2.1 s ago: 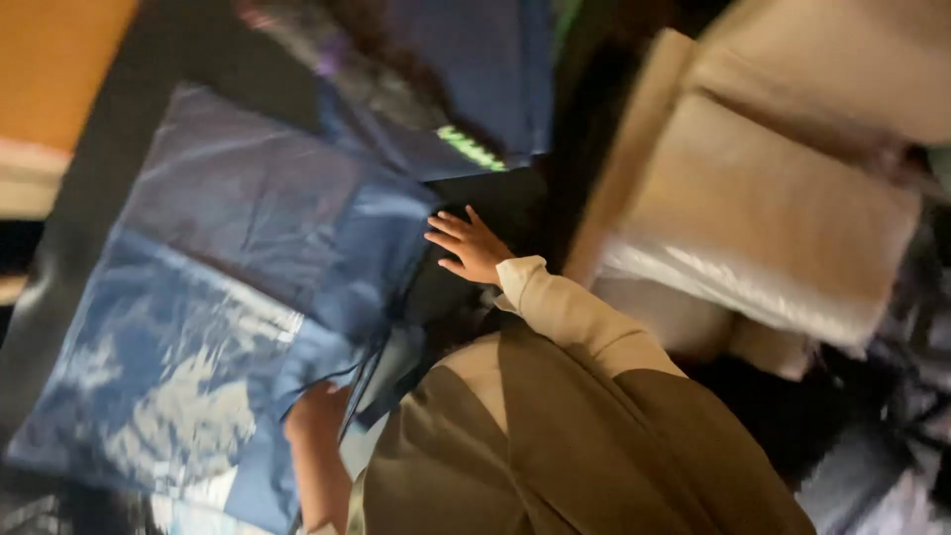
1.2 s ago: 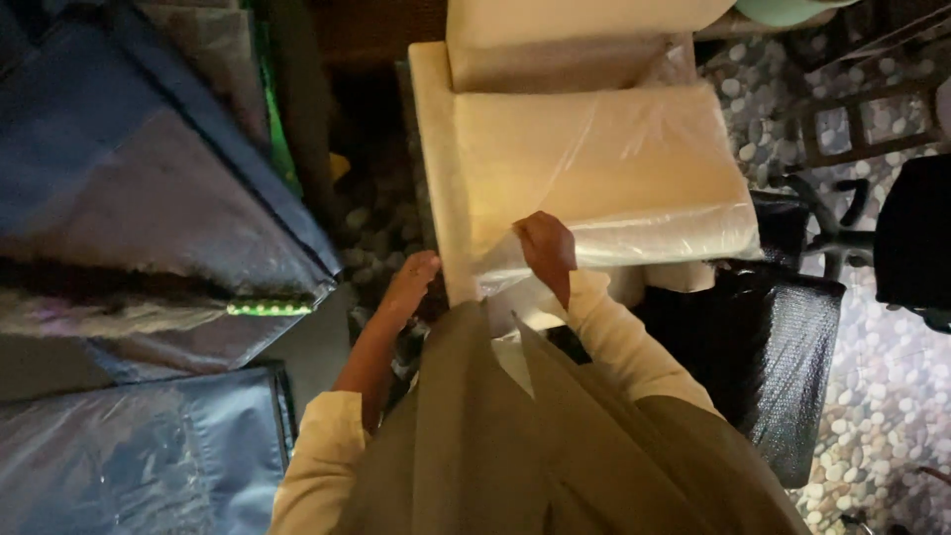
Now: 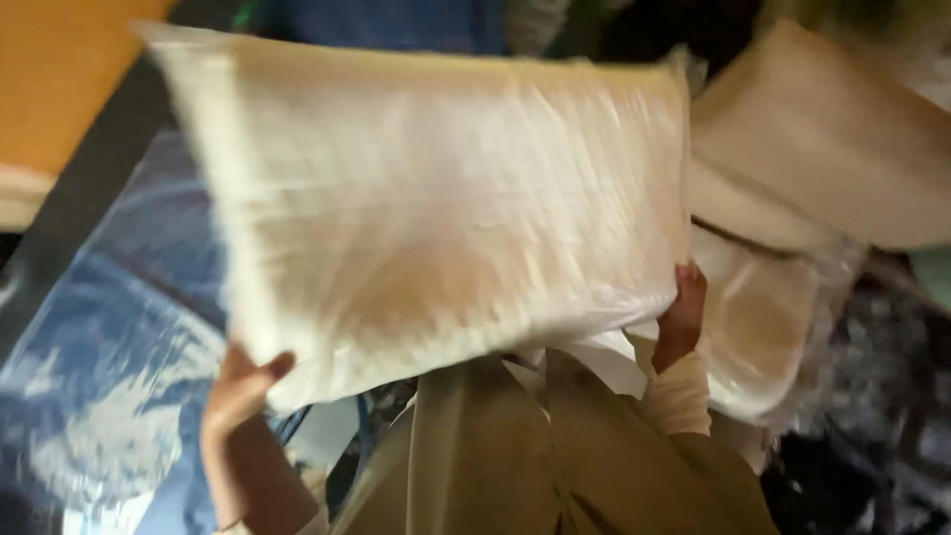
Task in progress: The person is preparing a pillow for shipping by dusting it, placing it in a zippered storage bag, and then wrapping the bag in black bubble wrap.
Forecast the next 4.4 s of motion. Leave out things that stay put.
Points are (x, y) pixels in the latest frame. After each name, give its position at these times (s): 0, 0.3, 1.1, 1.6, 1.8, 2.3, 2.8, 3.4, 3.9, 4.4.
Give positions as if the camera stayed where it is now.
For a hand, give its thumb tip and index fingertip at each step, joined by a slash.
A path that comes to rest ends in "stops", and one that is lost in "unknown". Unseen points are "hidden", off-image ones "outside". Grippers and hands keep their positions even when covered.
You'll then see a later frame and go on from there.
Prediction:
white pillow in clear plastic: (453, 208) (84, 379) (142, 396) (165, 383) stops
feather duster with green handle: hidden hidden (317, 123) outside (69, 501) outside outside (46, 484) (55, 504) outside
left hand: (311, 344)/(281, 319) outside outside (148, 511)/outside (146, 510)/outside outside (152, 510)/outside stops
right hand: (664, 269)/(662, 257) (373, 246)/(379, 235) (417, 200)/(420, 180) (239, 389)/(194, 377) (213, 374)/(199, 367) (219, 404)/(204, 403) (227, 403)/(210, 403) (275, 324)/(262, 319) (314, 313)/(297, 308) (314, 316)/(297, 313)

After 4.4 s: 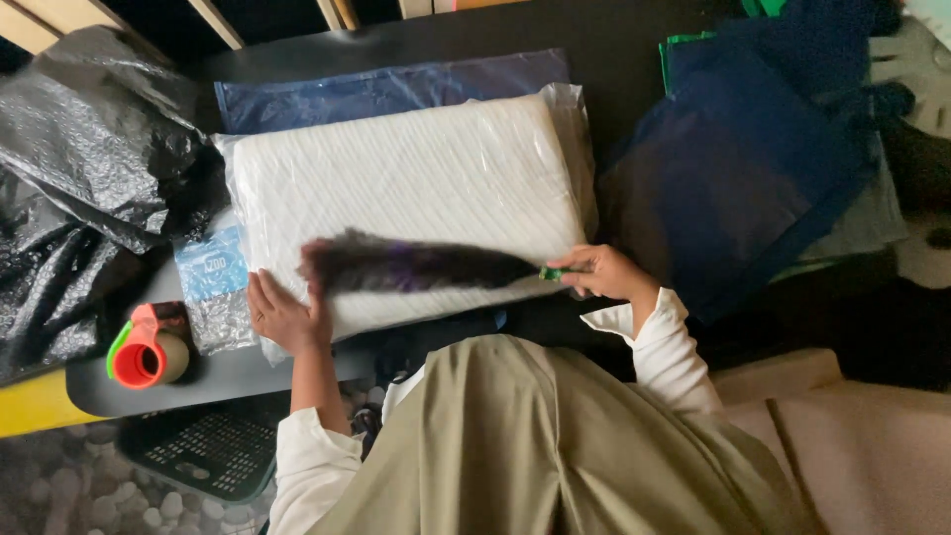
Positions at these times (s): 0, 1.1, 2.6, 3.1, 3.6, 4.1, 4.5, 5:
white pillow in clear plastic: (407, 213) (407, 213) (414, 218) (408, 247) (412, 205) stops
feather duster with green handle: (431, 267) (529, 240) (682, 160) (682, 160) (647, 146) (563, 97) (336, 199) (294, 272)
left hand: (316, 285)/(262, 271) (314, 284)/(261, 271) (217, 311)/(218, 307) (188, 310)/(194, 277) (297, 289)/(258, 284) (333, 268)/(291, 247) (332, 271)/(290, 248) (329, 273)/(295, 260)
right hand: (561, 279)/(552, 265) (617, 295)/(612, 283) (581, 259)/(596, 245) (633, 229)/(633, 218) (635, 254)/(673, 232) (587, 223)/(586, 230) (501, 256)/(491, 234) (478, 278)/(471, 260)

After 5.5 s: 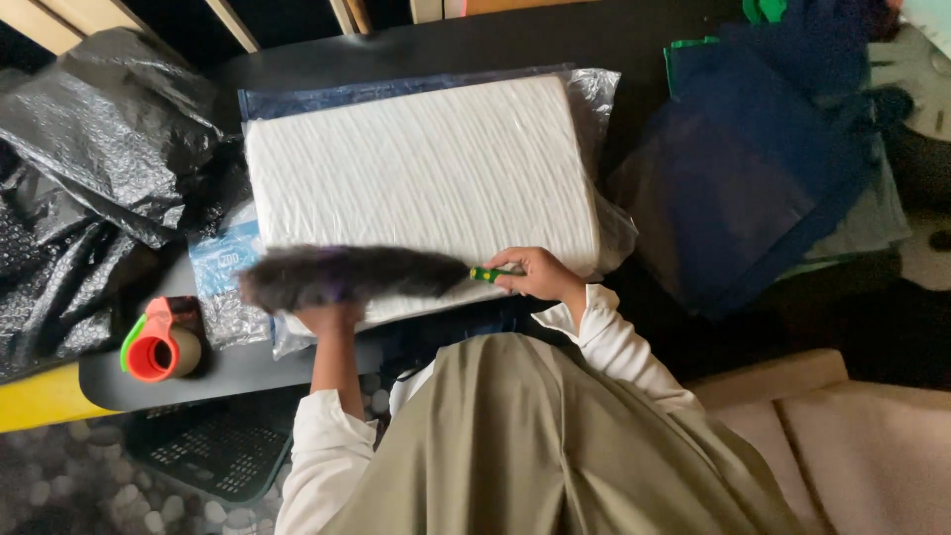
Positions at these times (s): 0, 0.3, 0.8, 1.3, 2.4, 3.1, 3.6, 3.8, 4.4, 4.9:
white pillow in clear plastic: (423, 196) (423, 196) (423, 196) (423, 196) (423, 196) (423, 196) (423, 196) (423, 196) (434, 204) (442, 247)
feather duster with green handle: (369, 275) (442, 141) (518, 143) (551, 170) (649, 180) (738, 149) (734, 158) (747, 170) (777, 193) (777, 193)
left hand: (344, 270)/(309, 252) (344, 265)/(307, 244) (344, 264)/(307, 244) (344, 265)/(307, 243) (346, 264)/(308, 245) (346, 263)/(309, 244) (345, 265)/(307, 246) (342, 268)/(297, 249) (259, 306)/(271, 302) (202, 320)/(206, 302)
right hand: (492, 280)/(484, 262) (516, 238)/(514, 215) (577, 234)/(579, 216) (584, 244)/(582, 227) (652, 269)/(651, 256) (658, 266)/(658, 256) (685, 256)/(691, 249) (677, 258)/(691, 249) (609, 246)/(602, 247) (712, 237)/(705, 197)

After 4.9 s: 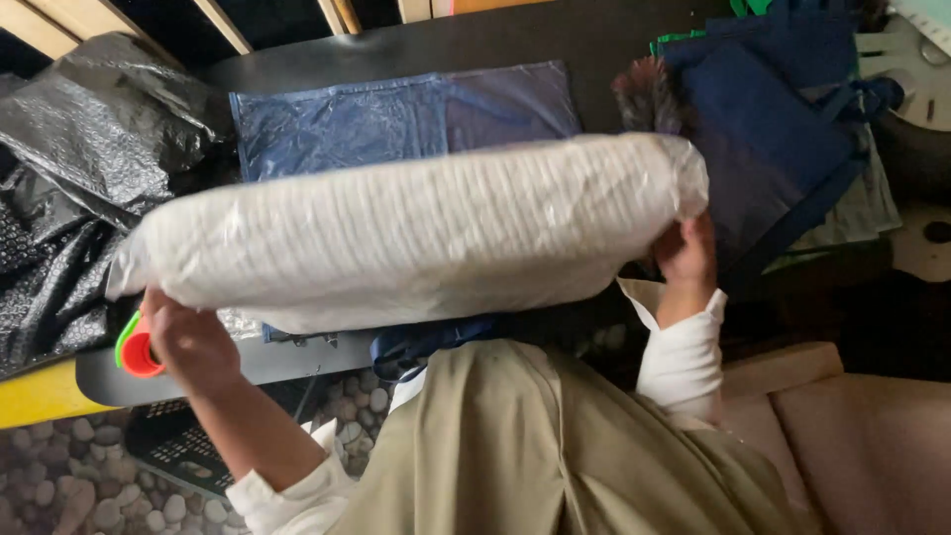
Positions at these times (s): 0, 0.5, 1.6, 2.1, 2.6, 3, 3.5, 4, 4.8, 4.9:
white pillow in clear plastic: (413, 235) (429, 178) (491, 168) (669, 195) (753, 220) (666, 239) (652, 247) (628, 256) (531, 251) (536, 237)
navy zippered bag with clear window: (404, 126) (404, 126) (282, 206) (402, 147) (433, 85) (457, 72) (464, 83) (447, 95) (393, 120) (389, 127)
left hand: (173, 307)/(177, 290) (310, 268)/(283, 265) (427, 346)/(432, 319) (467, 288)/(470, 257) (518, 186)/(510, 161) (507, 100)/(510, 86) (478, 207)/(481, 202) (400, 143)/(430, 150) (401, 209)/(407, 209) (397, 245)/(398, 228)
right hand: (686, 223)/(680, 184) (568, 219)/(595, 215) (538, 193)/(550, 209) (745, 252)/(734, 241) (835, 321)/(847, 327) (807, 317)/(801, 311) (749, 274)/(720, 293) (702, 308)/(679, 312) (608, 295)/(586, 289) (606, 288)/(587, 283)

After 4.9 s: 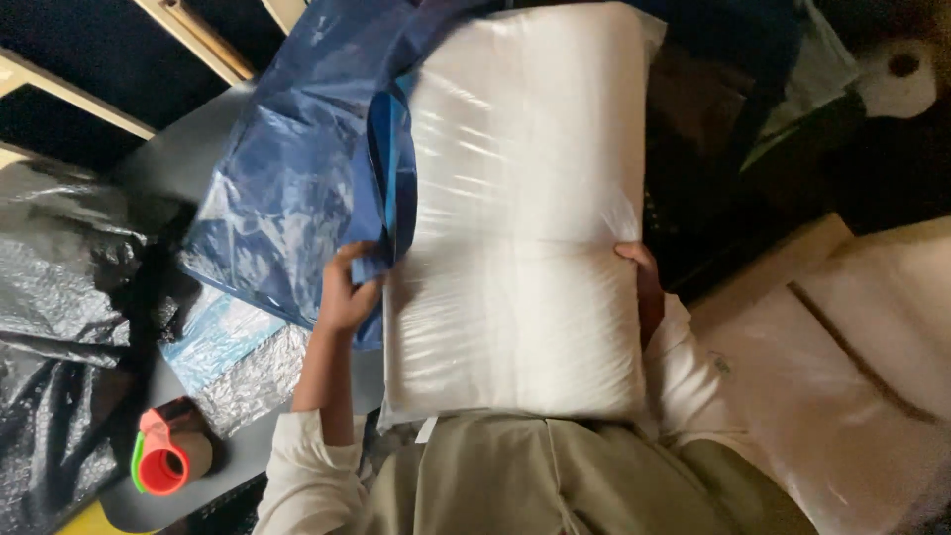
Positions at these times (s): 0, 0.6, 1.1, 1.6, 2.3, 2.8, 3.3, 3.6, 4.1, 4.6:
white pillow in clear plastic: (517, 215) (506, 210) (501, 204) (495, 192) (489, 190) (500, 171) (486, 180) (477, 172) (429, 198) (418, 224)
navy zippered bag with clear window: (319, 163) (344, 148) (341, 159) (335, 158) (328, 168) (338, 156) (346, 153) (346, 142) (313, 158) (320, 157)
left hand: (382, 272)/(377, 255) (376, 286)/(371, 289) (374, 293)/(363, 295) (371, 328)/(371, 319) (379, 353)/(372, 354) (439, 353)/(441, 351) (400, 305)/(377, 307) (384, 308)/(371, 294) (339, 348)/(334, 343) (307, 344)/(300, 344)
right hand: (607, 242)/(585, 242) (584, 234)/(619, 216) (436, 371)/(417, 338) (431, 303)/(402, 297) (434, 288)/(407, 283) (392, 290)/(394, 289) (533, 253)/(583, 230) (482, 248)/(512, 275) (453, 321)/(445, 326) (542, 152)/(565, 146)

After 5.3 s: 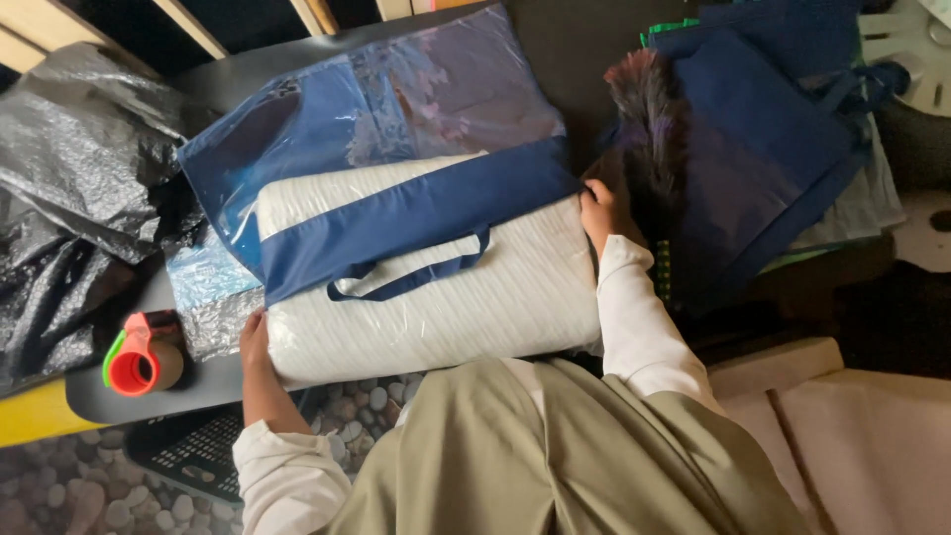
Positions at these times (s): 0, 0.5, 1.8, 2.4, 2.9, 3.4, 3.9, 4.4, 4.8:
white pillow in clear plastic: (428, 267) (436, 267) (436, 210) (473, 168) (473, 181) stops
navy zippered bag with clear window: (386, 156) (406, 197) (432, 226) (467, 185) (474, 195) (470, 191) (450, 205) stops
clear plastic packet with blue leaflet: (215, 290) (215, 290) (215, 290) (215, 290) (215, 290) (215, 290) (198, 265) (193, 267) (203, 266)
left hand: (270, 310)/(269, 308) (276, 334)/(282, 326) (322, 340)/(307, 338) (343, 290)/(327, 285) (325, 341)/(319, 320) (336, 335)/(334, 317) (245, 318)/(249, 326) (263, 310)/(241, 296) (258, 289)/(247, 299)
right hand: (584, 192)/(582, 180) (601, 245)/(591, 244) (612, 282)/(616, 267) (631, 241)/(644, 237) (658, 263)/(645, 240) (495, 243)/(502, 189) (473, 238)/(476, 197) (473, 229)/(479, 193) (474, 227)/(482, 194)

